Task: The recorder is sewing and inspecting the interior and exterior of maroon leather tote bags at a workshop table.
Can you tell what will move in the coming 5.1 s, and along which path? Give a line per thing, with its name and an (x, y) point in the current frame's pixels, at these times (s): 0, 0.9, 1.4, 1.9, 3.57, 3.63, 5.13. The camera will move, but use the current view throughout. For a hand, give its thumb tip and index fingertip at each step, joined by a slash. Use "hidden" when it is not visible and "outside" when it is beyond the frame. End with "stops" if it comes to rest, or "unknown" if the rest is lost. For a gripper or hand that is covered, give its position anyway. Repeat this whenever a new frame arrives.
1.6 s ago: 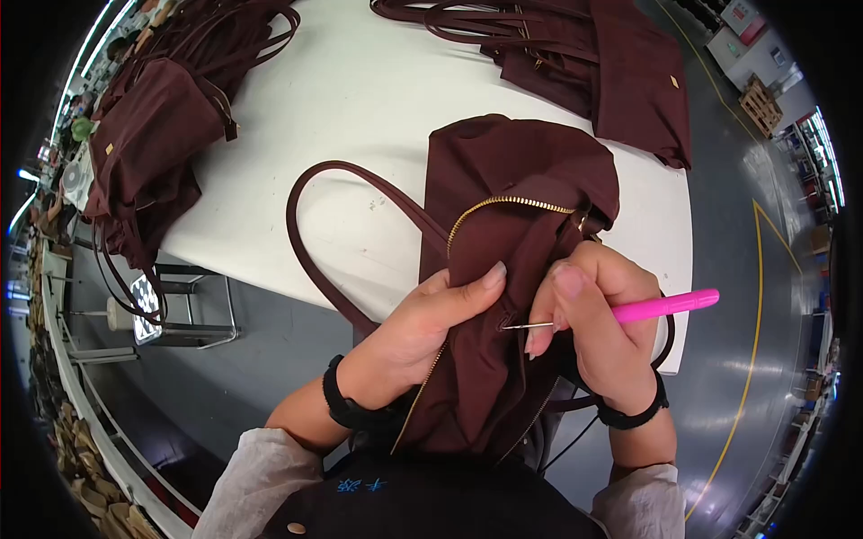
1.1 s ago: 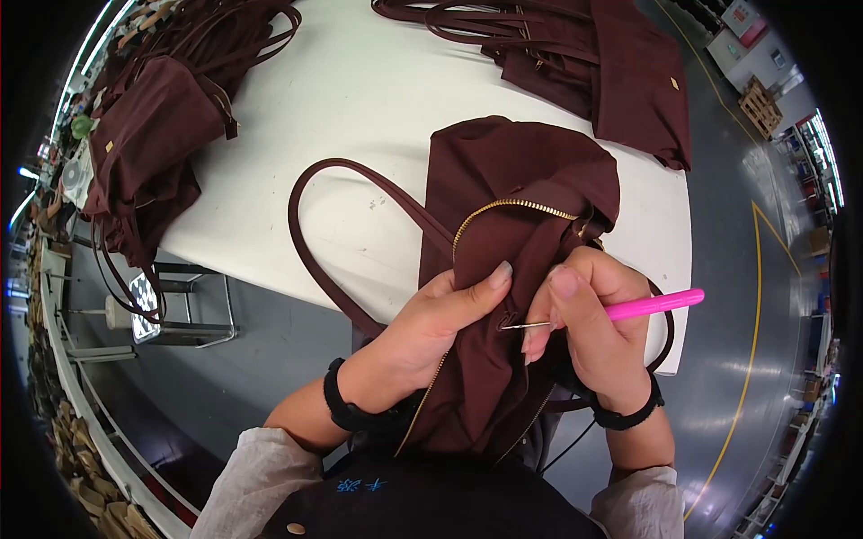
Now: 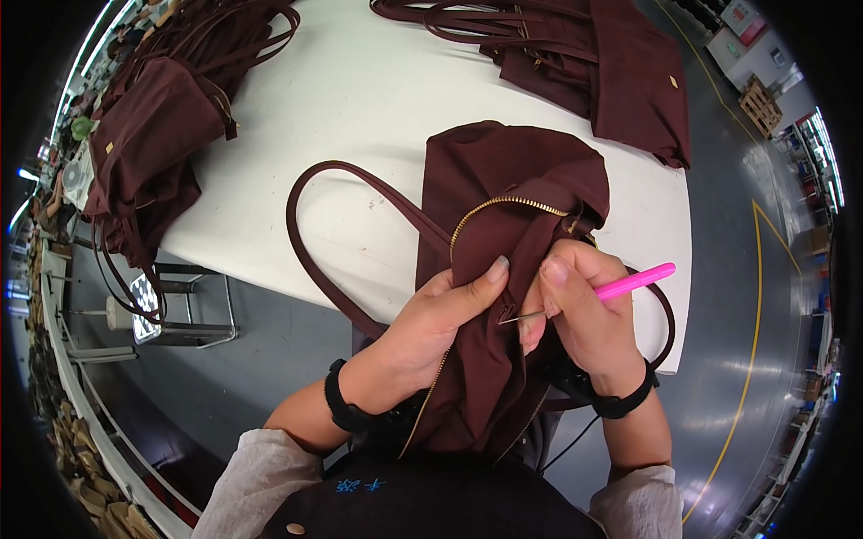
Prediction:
maroon tote bag with gold zipper: (496, 276) (496, 278) (495, 279) (495, 279) (491, 285) (495, 285) (492, 300)
pink-handled awl: (603, 291) (620, 310) (622, 317) (605, 347) (575, 359) (597, 363) hidden
left hand: (501, 258)/(534, 276) (491, 253)/(516, 251) (494, 249)/(520, 252) (493, 248)/(523, 255) (473, 245)/(512, 245) (473, 245)/(513, 244) (474, 217)/(498, 215)
right hand: (555, 260)/(546, 306) (570, 271)/(557, 304) (554, 276)/(551, 307) (540, 306)/(545, 314) (514, 301)/(557, 303) (538, 286)/(576, 291) (513, 461)/(512, 451)

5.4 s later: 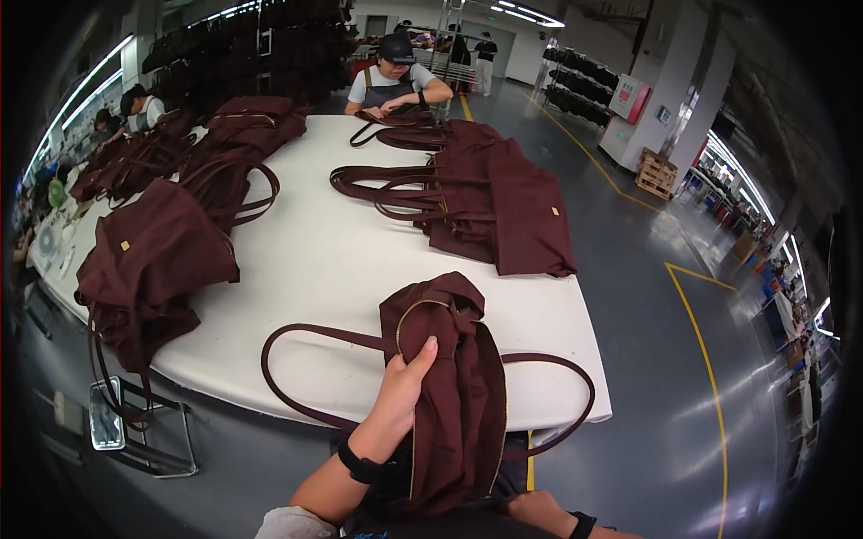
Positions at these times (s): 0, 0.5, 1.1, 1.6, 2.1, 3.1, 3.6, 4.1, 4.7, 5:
maroon tote bag with gold zipper: (450, 388) (452, 390) (448, 393) (451, 390) (451, 387) (458, 370) (459, 363) (454, 369) stops
left hand: (432, 340)/(444, 339) (437, 339)/(450, 338) (434, 344)/(444, 338) (436, 344)/(447, 342) (434, 343)/(444, 338) (449, 343)/(456, 340) (452, 344)/(458, 340) (441, 355)/(440, 345) stops
right hand: (507, 515)/(499, 510) (501, 526)/(493, 514) (505, 522)/(492, 506) (510, 515)/(488, 509) (501, 511)/(494, 503) (488, 372)/(493, 359) (476, 363)/(483, 354) (474, 361)/(476, 350) (467, 360)/(474, 347) (478, 357)/(485, 347)

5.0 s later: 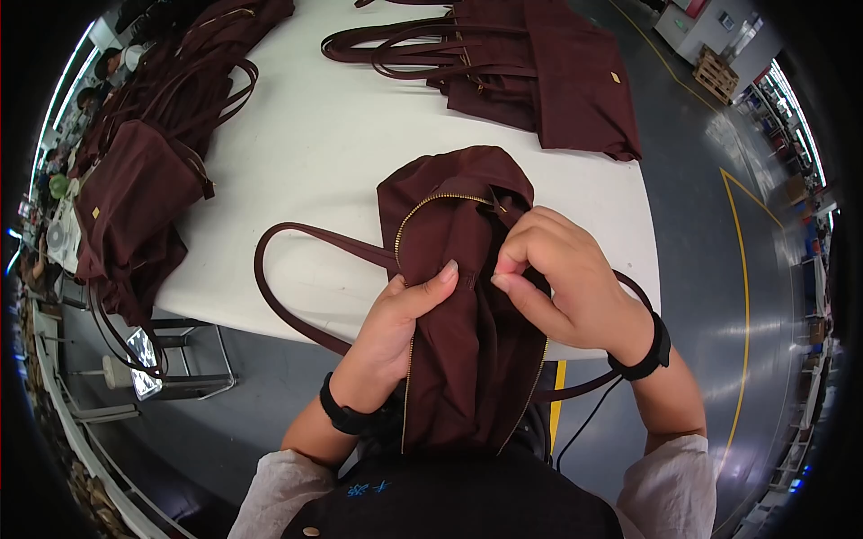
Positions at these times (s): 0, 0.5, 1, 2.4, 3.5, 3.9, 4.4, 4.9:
left hand: (450, 267)/(455, 256) (450, 268)/(459, 256) (452, 289)/(455, 258) (451, 293)/(454, 260) (434, 275)/(455, 246) (447, 271)/(460, 245) (454, 272)/(473, 257) (460, 270)/(479, 258)
right hand: (501, 287)/(512, 275) (484, 300)/(494, 294) (478, 308)/(489, 303) (501, 311)/(493, 319) (475, 315)/(486, 308) (481, 307)/(490, 304) (485, 297)/(489, 288) (488, 294)/(498, 283)

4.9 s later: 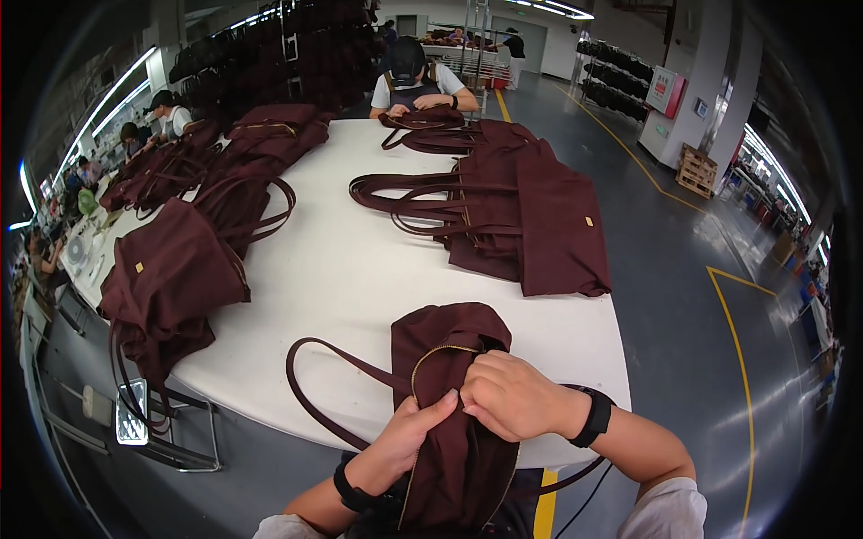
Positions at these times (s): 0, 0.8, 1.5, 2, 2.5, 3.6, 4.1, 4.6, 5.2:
left hand: (450, 392)/(465, 385) (461, 397)/(463, 377) (439, 381)/(450, 370) (439, 384)/(453, 376) (444, 390)/(457, 380) (453, 395)/(465, 390) (447, 401)/(460, 393) (433, 396)/(451, 385) (430, 389)/(445, 385)
right hand: (469, 408)/(475, 400) (476, 403)/(481, 404) (494, 386)/(495, 385) (465, 412)/(472, 405) (467, 406)/(474, 405) (470, 416)/(481, 408) (466, 424)/(471, 418) (506, 387)/(512, 381) (497, 395)/(487, 399)

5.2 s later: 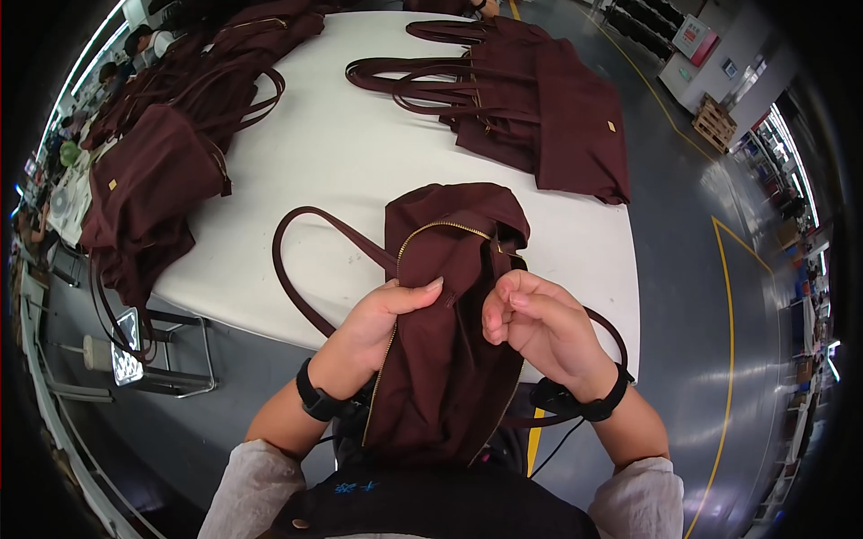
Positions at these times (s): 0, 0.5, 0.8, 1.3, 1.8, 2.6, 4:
maroon tote bag with gold zipper: (449, 321) (432, 318) (409, 305) (409, 309) (411, 312) (416, 312) (433, 315)
left hand: (435, 280)/(453, 277) (402, 251)/(430, 245) (361, 220)/(390, 214) (362, 218)/(384, 211) (369, 222)/(385, 212) (368, 310)/(368, 274) (432, 373)/(403, 275)
right hand: (520, 291)/(506, 296) (522, 300)/(495, 292) (524, 327)/(518, 315) (456, 377)/(450, 353) (466, 375)/(444, 337) (482, 371)/(449, 328) (476, 371)/(451, 318)

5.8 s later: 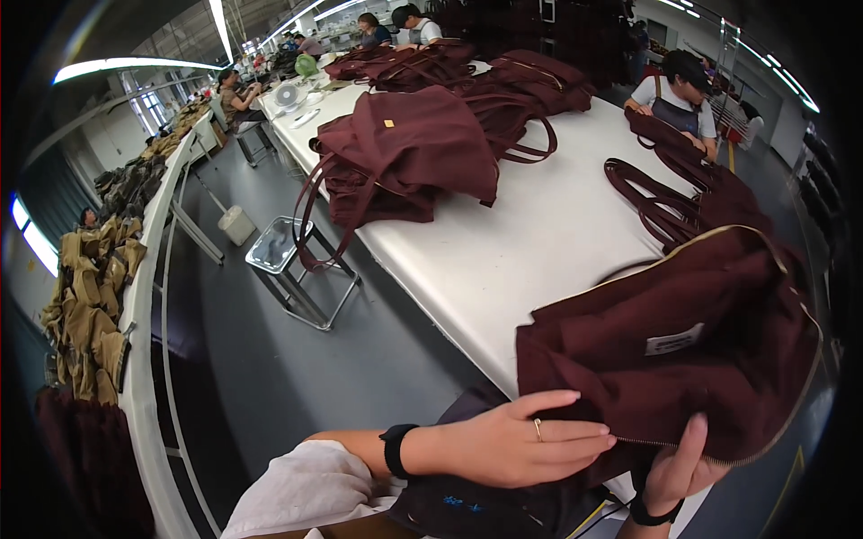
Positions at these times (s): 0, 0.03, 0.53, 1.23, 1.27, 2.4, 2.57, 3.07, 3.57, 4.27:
maroon tote bag with gold zipper: (670, 357) (682, 361) (659, 431) (664, 445) (665, 444) (650, 408) (651, 409) (648, 409) (646, 409) (640, 410)
left hand: (566, 462)/(589, 453) (567, 456)/(590, 449) (571, 470)/(583, 433) (640, 443)/(648, 418) (640, 439)/(648, 415) (639, 431)/(649, 415) (641, 434)/(651, 421) (644, 430)/(649, 419) (640, 429)/(644, 417) (639, 426)/(643, 412)
right hand: (691, 426)/(724, 381) (697, 436)/(736, 392) (620, 439)/(631, 423) (598, 474)/(608, 452) (594, 479)/(610, 452) (665, 446)/(669, 441) (666, 445)/(669, 441) (663, 441)/(662, 440) (663, 438)/(660, 435) (656, 437)/(658, 433)

